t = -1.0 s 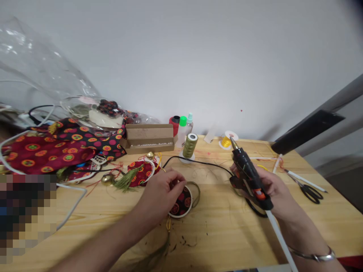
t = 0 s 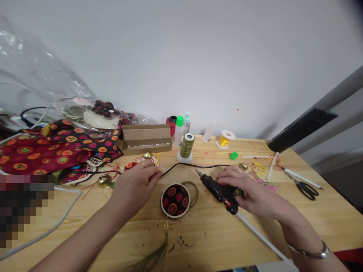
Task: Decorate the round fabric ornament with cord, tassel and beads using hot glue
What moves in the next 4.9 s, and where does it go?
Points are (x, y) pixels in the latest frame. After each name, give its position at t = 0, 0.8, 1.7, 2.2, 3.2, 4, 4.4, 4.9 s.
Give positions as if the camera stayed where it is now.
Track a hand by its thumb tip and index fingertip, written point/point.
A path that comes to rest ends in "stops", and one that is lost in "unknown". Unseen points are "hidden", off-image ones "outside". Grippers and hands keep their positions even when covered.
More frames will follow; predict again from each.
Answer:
black hot glue gun: (220, 192) hidden hidden (214, 183) stops
black power cord: (184, 164) (184, 164) (179, 154) (177, 151) (179, 147) (182, 152) (184, 149) (182, 148)
olive green thread spool: (187, 147) (187, 147) (187, 147) (187, 147) (189, 143) (194, 143) stops
left hand: (160, 172)/(161, 175) (182, 178)/(190, 177) (167, 164)/(168, 168) (166, 159)/(167, 163) (169, 151)/(169, 155) (166, 162)/(168, 161) (165, 160)/(167, 159) (159, 157)/(165, 153)
right hand: (236, 193)/(216, 186) (196, 189)/(189, 175) (191, 166)/(185, 168) (187, 149)/(185, 145) (192, 135)/(189, 130) (196, 143)/(194, 130) (213, 134)/(204, 140) (203, 144)/(203, 148)

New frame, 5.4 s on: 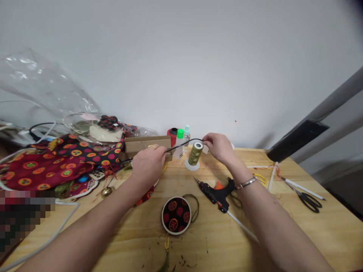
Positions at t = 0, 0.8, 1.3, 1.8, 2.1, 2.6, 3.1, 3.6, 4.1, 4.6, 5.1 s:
black power cord: (187, 141) (185, 157) stops
red patterned fabric circle: hidden (145, 164) (148, 164) (147, 164) (142, 156) (147, 193) (144, 197) (139, 192) stops
left hand: (164, 154)/(165, 155) (136, 176)/(142, 172) (140, 172)/(147, 167) (144, 158)/(145, 159) (133, 155)/(137, 151) (145, 175)/(152, 173) (153, 171)/(155, 176) (147, 162)/(152, 162) (155, 188)/(161, 176) (174, 233)/(171, 192) (174, 228)/(169, 192)
right hand: (206, 142)/(202, 143) (215, 207)/(209, 210) (189, 235)/(185, 237) (185, 236)/(180, 235) (186, 236)/(181, 235) (186, 235)/(180, 237) (186, 235)/(181, 235) (186, 235)/(181, 235) (200, 224)/(195, 220) (206, 219)/(193, 207) (190, 184)/(187, 189)

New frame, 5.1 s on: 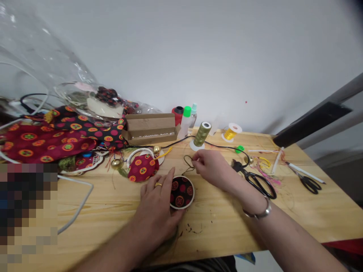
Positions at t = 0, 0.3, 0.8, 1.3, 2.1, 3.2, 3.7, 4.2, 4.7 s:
round black fabric ornament with tassel: (181, 193) (183, 192) (178, 190) (179, 193) (180, 193) (180, 187) (181, 207) (180, 208) (180, 211)
left hand: (180, 201)/(174, 169) (184, 200)/(171, 170) (178, 204)/(167, 171) (178, 206)/(171, 175) (165, 200)/(175, 190) (185, 186)/(185, 174) (187, 200)/(192, 193) (186, 197)/(191, 194) (186, 200)/(188, 204)
right hand: (196, 162)/(193, 167) (182, 153)/(179, 146) (196, 188)/(191, 175) (178, 205)/(176, 184) (184, 201)/(176, 188) (176, 199)/(193, 167) (201, 186)/(197, 186) (188, 204)/(188, 184) (189, 201)/(189, 199)

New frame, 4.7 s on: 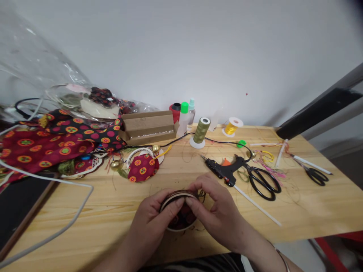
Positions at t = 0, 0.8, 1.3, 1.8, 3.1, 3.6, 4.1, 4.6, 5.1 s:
round black fabric ornament with tassel: (180, 211) (183, 213) (183, 211) (185, 210) (184, 209) (182, 209) (186, 202) (183, 203) (182, 203)
left hand: (186, 199)/(189, 203) (186, 202)/(193, 196) (186, 203)/(194, 194) (188, 204)/(196, 194) (186, 200)/(191, 191) (184, 198)/(188, 188) (187, 202)/(186, 186) (179, 198)/(187, 186) (173, 194)/(182, 186)
right hand: (190, 200)/(189, 198) (188, 198)/(189, 197) (187, 200)/(187, 196) (188, 203)/(189, 195) (190, 192)/(186, 190) (191, 197)/(191, 191) (192, 192)/(194, 187) (197, 188)/(193, 190) (198, 190)/(195, 193)

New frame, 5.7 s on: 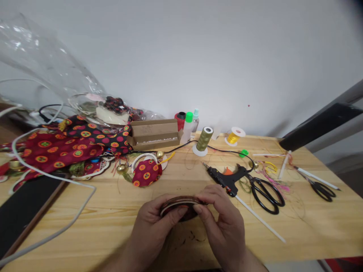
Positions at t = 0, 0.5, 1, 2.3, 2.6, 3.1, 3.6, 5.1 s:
left hand: (187, 206)/(191, 198) (187, 209)/(191, 203) (186, 207)/(189, 200) (185, 200)/(186, 194) (185, 202)/(187, 191) (183, 198)/(185, 189) (171, 190)/(176, 189) (170, 220)/(176, 213)
right hand: (199, 203)/(196, 199) (203, 203)/(197, 206) (201, 206)/(195, 208) (198, 217)/(192, 206) (191, 219)/(182, 207) (179, 237)/(188, 185) (185, 230)/(190, 181) (198, 189)/(180, 172)

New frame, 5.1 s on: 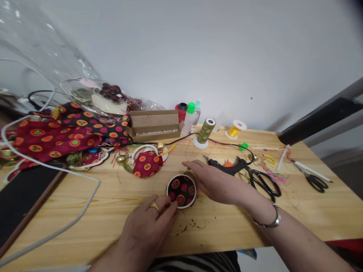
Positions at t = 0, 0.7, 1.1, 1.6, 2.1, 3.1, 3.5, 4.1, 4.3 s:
left hand: (171, 209)/(176, 203) (171, 208)/(177, 204) (170, 207)/(176, 202) (169, 206)/(174, 202) (170, 208)/(176, 204) (175, 188)/(177, 179) (174, 189)/(177, 181) (175, 190)/(180, 183) (176, 191)/(180, 184)
right hand: (199, 180)/(181, 164) (198, 178)/(198, 181) (193, 169)/(191, 173) (194, 167)/(187, 168) (189, 153)/(179, 152) (193, 196)/(179, 184) (188, 196)/(178, 183) stops

